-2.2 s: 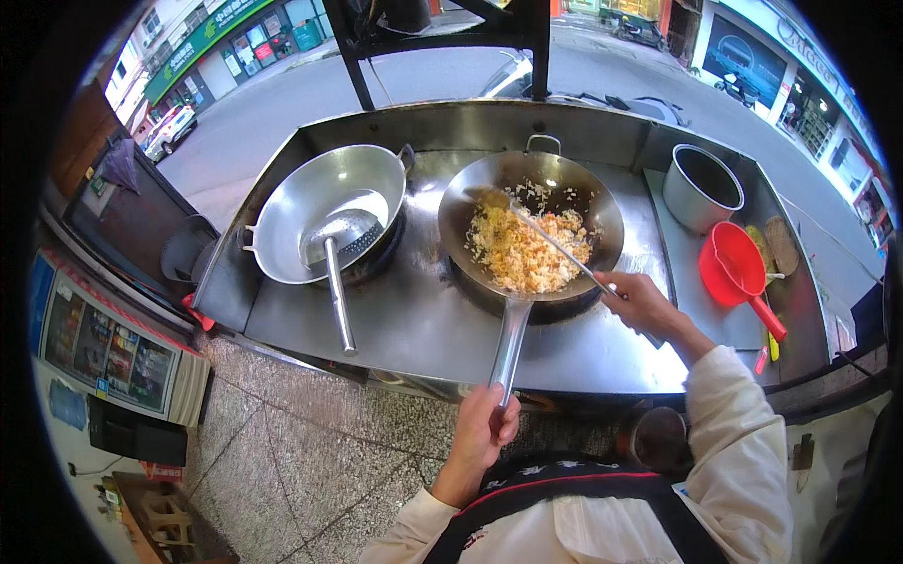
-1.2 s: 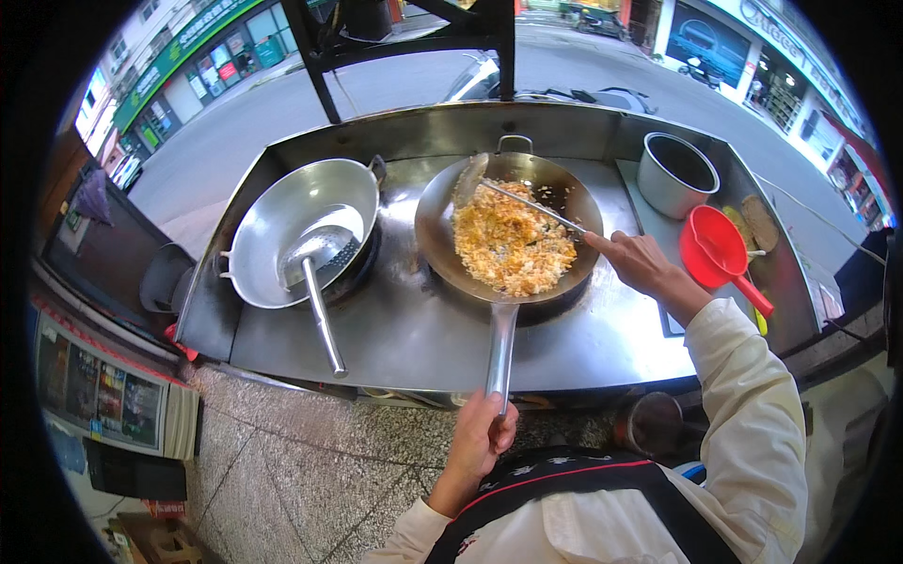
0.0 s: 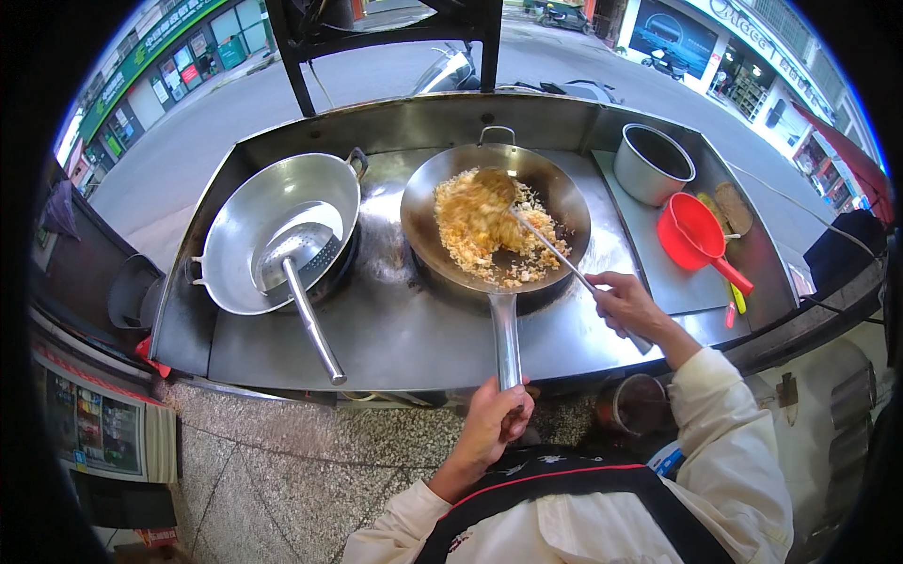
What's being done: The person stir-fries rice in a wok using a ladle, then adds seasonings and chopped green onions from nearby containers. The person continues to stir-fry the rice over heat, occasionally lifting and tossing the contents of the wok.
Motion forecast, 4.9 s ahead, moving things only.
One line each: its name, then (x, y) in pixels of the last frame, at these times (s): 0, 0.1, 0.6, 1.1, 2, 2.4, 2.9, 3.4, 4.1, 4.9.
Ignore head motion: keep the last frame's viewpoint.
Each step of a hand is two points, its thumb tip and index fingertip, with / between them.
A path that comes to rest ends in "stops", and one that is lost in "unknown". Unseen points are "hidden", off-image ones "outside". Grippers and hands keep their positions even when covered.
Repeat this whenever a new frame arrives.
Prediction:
long-handled steel ladle: (549, 247) (546, 248) (566, 272) (563, 255) (553, 198) (582, 244) (638, 260) (609, 277) (521, 236) (602, 266)
left hand: (519, 389)/(526, 380) (518, 389)/(525, 381) (514, 392)/(520, 382) (513, 393)/(519, 382) (509, 395)/(519, 382) (485, 370)/(511, 370) (486, 333)/(512, 317) (495, 345)/(513, 333) (505, 336)/(518, 326) (510, 335)/(521, 325)
right hand: (603, 293)/(591, 284) (617, 302)/(603, 289) (626, 306)/(613, 302) (631, 296)/(617, 292) (599, 262)/(588, 248) (692, 295)/(671, 277) (738, 276)/(708, 259) (711, 320)/(690, 303) (600, 283)/(580, 261) (719, 325)/(697, 305)

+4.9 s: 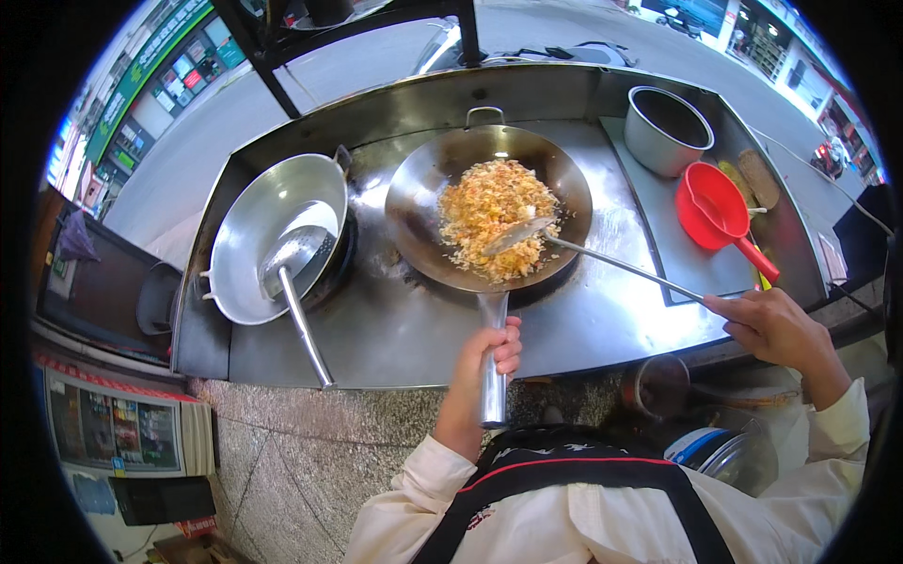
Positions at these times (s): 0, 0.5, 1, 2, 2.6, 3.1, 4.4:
long-handled steel ladle: (600, 257) (599, 234) (593, 216) (609, 248) (581, 209) (555, 261) (577, 255)
left hand: (501, 333)/(514, 321) (503, 334)/(517, 323) (504, 334)/(517, 322) (510, 331)/(519, 320) (505, 331)/(516, 320) (498, 332)/(511, 322) (465, 403)/(468, 402)
right hand: (734, 328)/(708, 304) (664, 281)/(651, 268) (650, 264)/(642, 254) (728, 339)/(706, 308) (637, 270)/(627, 255) (644, 318)/(626, 292) (677, 310)/(658, 288)

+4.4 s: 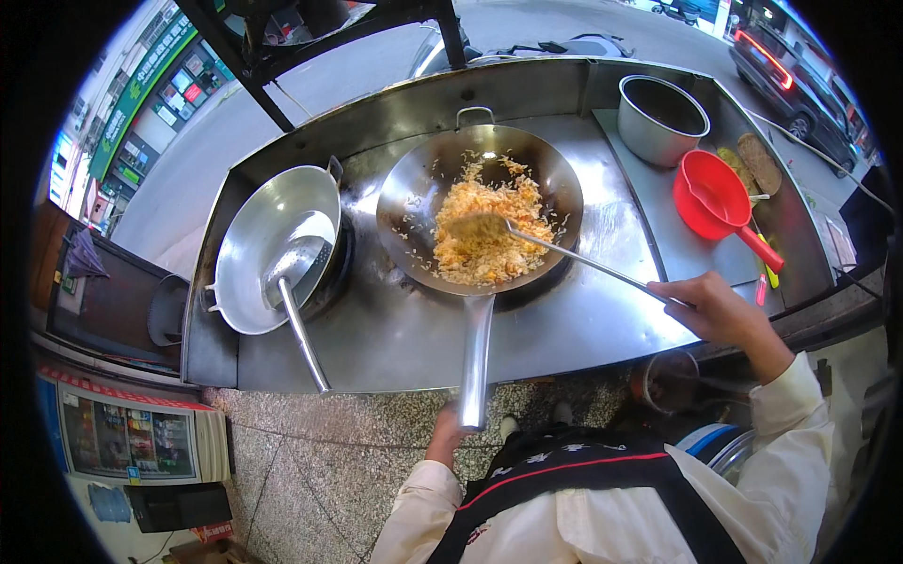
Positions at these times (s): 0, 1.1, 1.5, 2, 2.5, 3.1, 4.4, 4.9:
long-handled steel ladle: (567, 254) (577, 213) (565, 221) (578, 206) (579, 207) (537, 209) (712, 189) (734, 202)
left hand: (470, 404)/(473, 403) (471, 422)/(467, 416) (477, 417)/(470, 412) (475, 412)/(469, 408) (487, 426)/(483, 425) (572, 255)/(575, 239) (717, 226)/(698, 241) (730, 230)/(723, 239)
right hand: (673, 306)/(652, 284) (647, 289)/(634, 267) (632, 283)/(620, 263) (646, 289)/(637, 260) (639, 294)/(630, 265) (709, 264)/(702, 248) (760, 215)/(752, 221) (785, 204)/(775, 207)

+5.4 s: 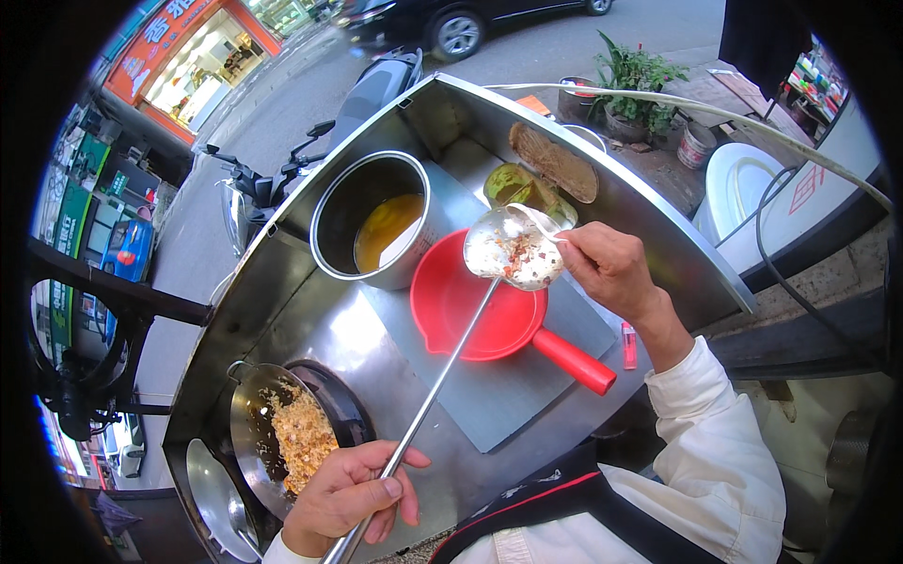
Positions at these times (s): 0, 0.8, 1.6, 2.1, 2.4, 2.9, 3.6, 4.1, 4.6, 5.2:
long-handled steel ladle: (454, 355) (431, 363) (463, 377) (464, 377) (437, 390) (469, 270) (443, 330) (509, 482) (536, 484) (559, 468)
small white seasoning spoon: (535, 223) (563, 233) (547, 236) (586, 246) hidden hidden hidden hidden hidden hidden
left hand: (399, 484)/(421, 461) (370, 515)/(391, 492) (406, 503)/(430, 477) (371, 537)/(398, 500) (310, 503)/(337, 472) (295, 270)/(330, 271) (381, 269)/(400, 293) (429, 400)/(448, 411) (454, 430)/(472, 439) (448, 471)/(473, 466)
right hand: (566, 240)/(567, 237) (573, 223)/(574, 243) (582, 248)/(584, 249) (604, 244)/(618, 258) (605, 424)/(608, 422) (459, 381)/(467, 386) (393, 412)/(403, 418) (411, 504)/(414, 506) (450, 549)/(452, 549) (661, 516)/(675, 507)

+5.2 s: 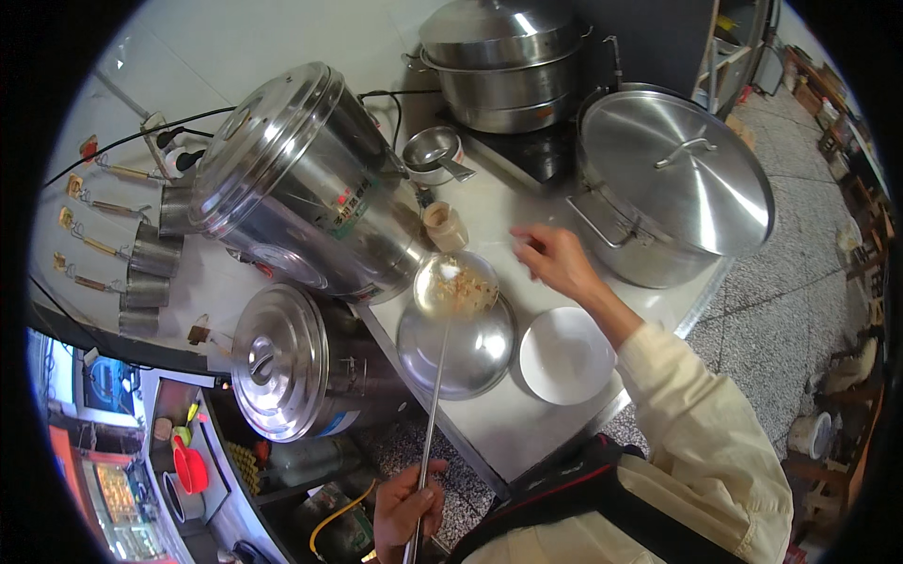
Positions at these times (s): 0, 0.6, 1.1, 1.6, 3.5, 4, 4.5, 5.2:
long-handled steel ladle: (439, 378) (435, 362) (427, 356) (431, 350) (450, 333) (443, 345) (432, 358) (417, 418)
small jar of brown seasoning: (446, 228) (446, 228) (446, 228) (446, 228) (446, 228) (446, 228) (478, 200) (501, 177)
small translucent plastic spoon: (439, 216) (443, 215) (441, 211) (452, 213) (444, 199) (451, 199) (465, 172) (465, 172)
left hand: (428, 489)/(439, 464) (434, 474)/(444, 455) (420, 464)/(436, 446) (420, 459)/(436, 439) (440, 441)/(455, 419) (437, 451)/(450, 432) (430, 461)/(444, 443) (442, 506)/(451, 480)
right hand: (516, 251)/(514, 237) (452, 217)/(455, 216) (454, 215)/(458, 211) (467, 205)/(473, 209) (494, 204)/(497, 206) (469, 208)/(477, 193) (470, 209)/(481, 188) (551, 263)/(548, 240)

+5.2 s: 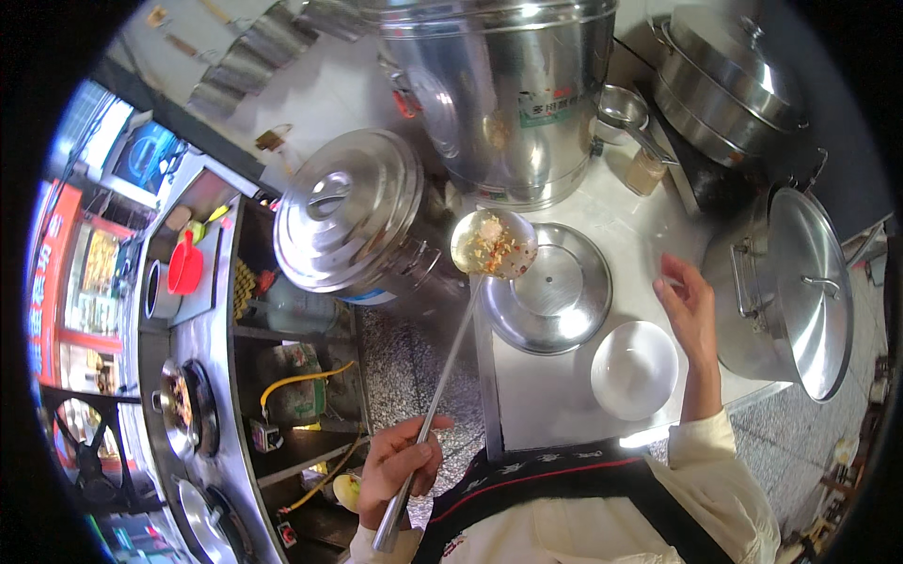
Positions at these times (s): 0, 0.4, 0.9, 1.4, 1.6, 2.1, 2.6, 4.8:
long-handled steel ladle: (454, 345) (425, 411) (485, 437) (708, 516) (769, 520) (845, 433) (875, 346) hidden
left hand: (427, 448)/(447, 424) (419, 502)/(433, 477) (394, 518)/(406, 517) (630, 562)/(637, 545) (728, 548)/(729, 541) (828, 456)/(825, 452) (867, 379)/(862, 373) unknown
right hand: (655, 282)/(664, 259) (575, 400)/(579, 405) (521, 509)/(534, 510) (649, 551)/(644, 550) outside (800, 489)/(794, 492) (855, 411)/(852, 411) (812, 144)/(806, 137)

